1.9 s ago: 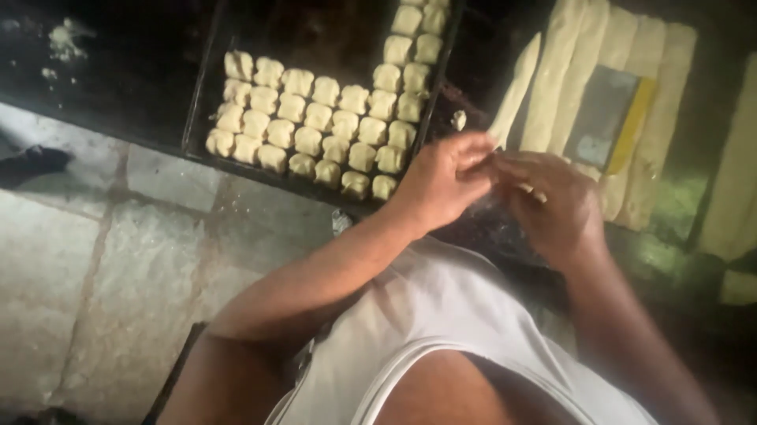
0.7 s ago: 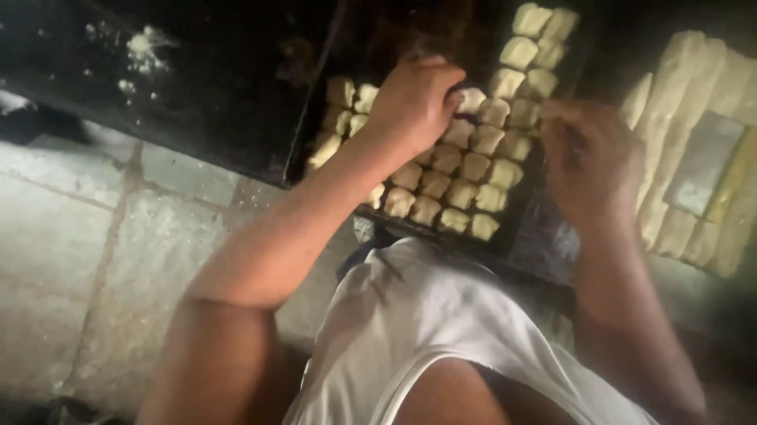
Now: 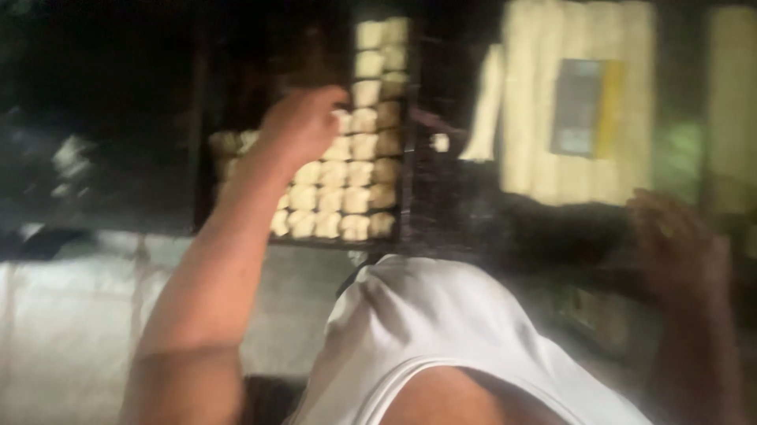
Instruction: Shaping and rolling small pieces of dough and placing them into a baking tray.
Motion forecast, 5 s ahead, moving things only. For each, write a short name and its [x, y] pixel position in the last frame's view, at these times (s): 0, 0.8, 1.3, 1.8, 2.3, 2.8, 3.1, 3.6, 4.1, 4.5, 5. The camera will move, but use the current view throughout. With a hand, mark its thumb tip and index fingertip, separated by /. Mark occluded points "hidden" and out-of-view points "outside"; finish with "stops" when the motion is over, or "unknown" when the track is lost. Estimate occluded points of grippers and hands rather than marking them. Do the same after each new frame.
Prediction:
long flat dough strip: [639, 100] [639, 100] [639, 100] [639, 100] [639, 100] [639, 100] [639, 100] [639, 100] [639, 100] [639, 100] [590, 125]
thin tapered dough offcut: [486, 106] [486, 106] [427, 61] [412, 88] stops
small dough piece: [339, 120] [269, 108] stops
small dough piece: hidden [565, 213] [434, 73] [443, 133] [450, 157] [439, 163] [378, 166] [295, 161] [281, 93] [303, 83] [304, 89]
left hand: [332, 119]/[342, 100] [507, 218]/[510, 198] [440, 76]/[432, 52] [461, 156]/[467, 142] [450, 142]/[461, 141] [439, 180]/[425, 154] [400, 173]/[408, 142] [314, 165]/[302, 134] [284, 82]/[286, 67] [302, 71]/[304, 70] [363, 95]/[352, 67]
right hand: [644, 217]/[645, 214] [585, 222]/[585, 213] [426, 142]/[424, 136] [472, 135]/[481, 116] [466, 175]/[463, 160] [459, 155]/[464, 134] [396, 191]/[403, 174] [348, 143]/[336, 128] [351, 58]/[344, 55] [611, 69]/[608, 63] [603, 81]/[624, 52]

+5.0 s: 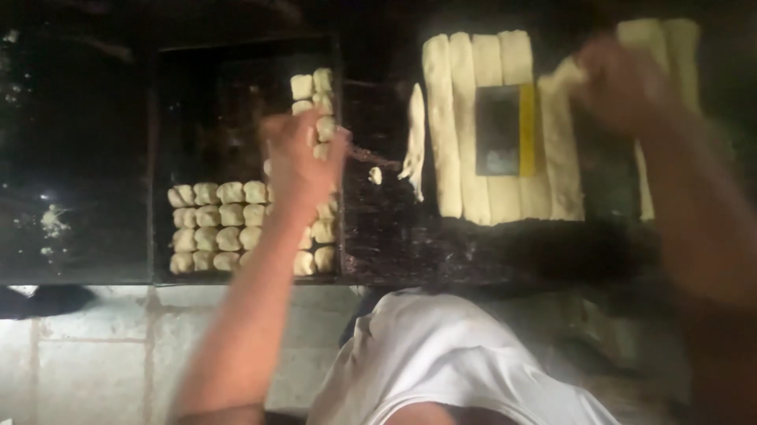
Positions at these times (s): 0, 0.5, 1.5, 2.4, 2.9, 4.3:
metal dough scraper with yellow handle: [506, 130] [506, 130] [506, 130] [506, 130] [543, 114] outside
long flat dough strip: [561, 142] [725, 287] [641, 220] [566, 228] [566, 228] hidden
left hand: [347, 139]/[334, 116] [507, 248]/[532, 236] [530, 238]/[527, 218] [450, 225]/[443, 210] [474, 243]/[472, 222] [488, 238]/[487, 224]

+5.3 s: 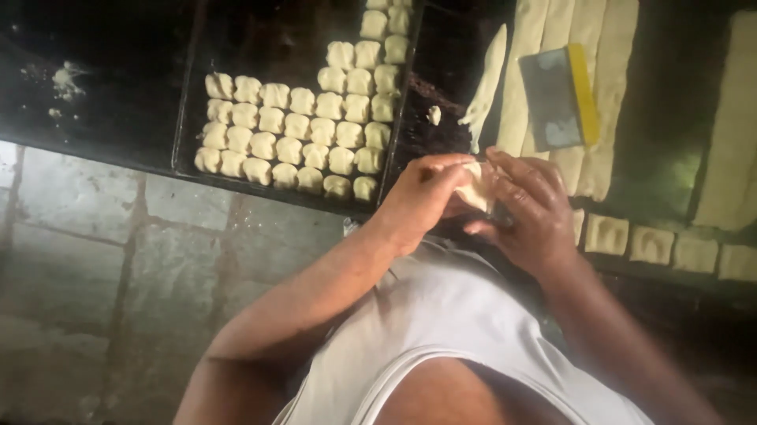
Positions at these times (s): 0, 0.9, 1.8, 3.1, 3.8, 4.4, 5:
thin tapered dough offcut: [486, 86] [486, 86] [486, 86] [486, 86] [486, 86] [462, 130] [389, 130]
small dough piece: [475, 185] [457, 180] [341, 19] [322, 19] stops
small dough piece: [575, 226] hidden hidden [474, 187] [385, 107] [440, 89] [441, 142]
left hand: [471, 177]/[487, 179] [450, 182]/[471, 171] [315, 97]/[311, 73] [467, 195]/[471, 172] [384, 123]/[381, 95] [435, 104]/[429, 76] [437, 149]/[444, 138]
right hand: [469, 209]/[486, 170] [450, 207]/[466, 189] outside [511, 195]/[509, 185] [454, 122]/[446, 100] [462, 182]/[457, 175] [525, 240]/[511, 228]

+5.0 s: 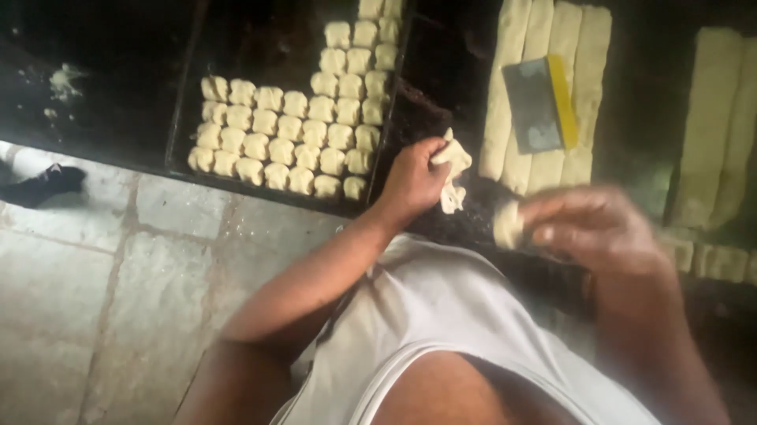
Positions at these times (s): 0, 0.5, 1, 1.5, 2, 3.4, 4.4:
small dough piece: [452, 156] [491, 175] [491, 178] [458, 159] [384, 148] hidden [363, 13]
small dough piece: [678, 254] [678, 254] [678, 254] [678, 254] [678, 254] [678, 254] [462, 157]
left hand: [449, 163]/[455, 152] [487, 182]/[489, 176] [489, 179]/[484, 174] [456, 174]/[468, 149] [403, 161]/[385, 111] unknown
right hand: [536, 247]/[523, 236] [495, 172]/[505, 161] [510, 164]/[509, 154] [457, 190]/[477, 173] [420, 147]/[412, 123] [671, 243]/[675, 237] [495, 245]/[486, 231]

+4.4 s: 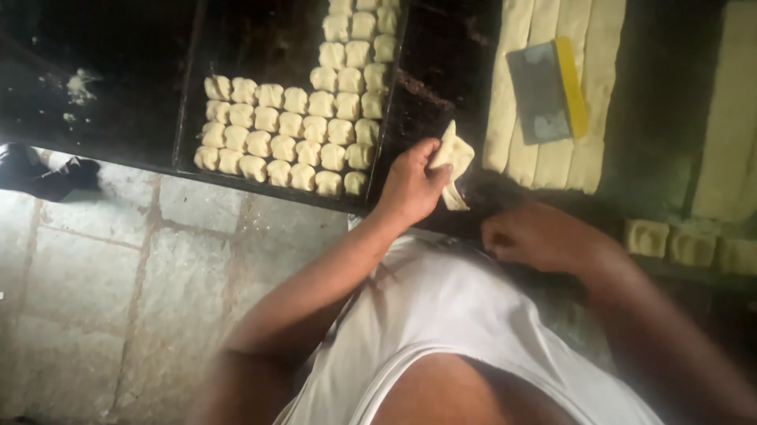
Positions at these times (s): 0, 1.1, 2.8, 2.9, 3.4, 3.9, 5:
small dough piece: [453, 153] [502, 169] hidden outside stops
small dough piece: [647, 238] [647, 238] [647, 238] [647, 238] [647, 238] [469, 169] [489, 173]
left hand: [451, 166]/[449, 152] [494, 188]/[476, 184] [319, 133]/[318, 122] [331, 133]/[330, 123] [445, 161]/[449, 147] [448, 171]/[454, 173] [496, 193]/[496, 172]
right hand: [493, 243]/[484, 228] [512, 173]/[509, 154] unknown

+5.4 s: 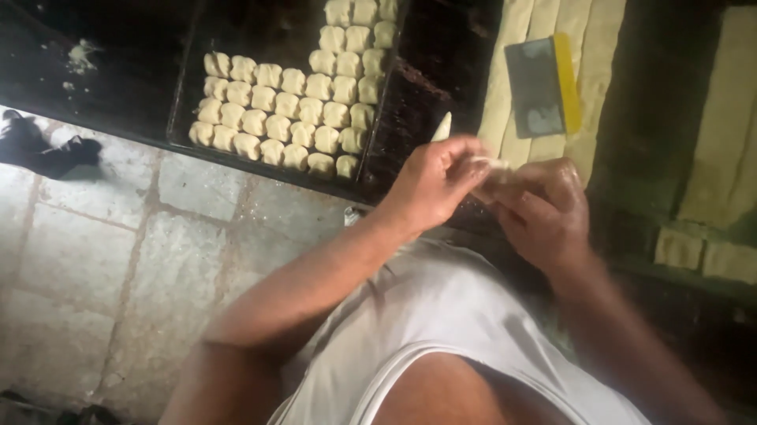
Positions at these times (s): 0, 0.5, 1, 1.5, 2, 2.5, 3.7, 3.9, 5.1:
thin tapered dough offcut: [442, 129] [442, 129] [442, 129] [442, 129] [442, 129] [442, 129] [442, 129] [442, 150] [427, 137]
small dough piece: [491, 171] [499, 183] [453, 167] [455, 160] [445, 143] outside hidden hidden hidden
small dough piece: [679, 248] [679, 248] [679, 248] [679, 248] [679, 248] hidden [455, 143] [449, 111] [492, 175]
left hand: [485, 164]/[490, 155] [466, 185]/[447, 185] [430, 184]/[415, 159] [446, 170]/[452, 154] [414, 162]/[396, 101] [385, 143]/[387, 128] [459, 148]/[462, 143] [449, 122]/[447, 106] [489, 187]/[497, 186]
right hand: [493, 196]/[497, 180] [534, 175]/[539, 166] [467, 158]/[461, 137] [452, 197]/[454, 185] [456, 139]/[454, 119] outside [491, 176]/[487, 164] [437, 195]/[440, 175] [498, 186]/[511, 168]

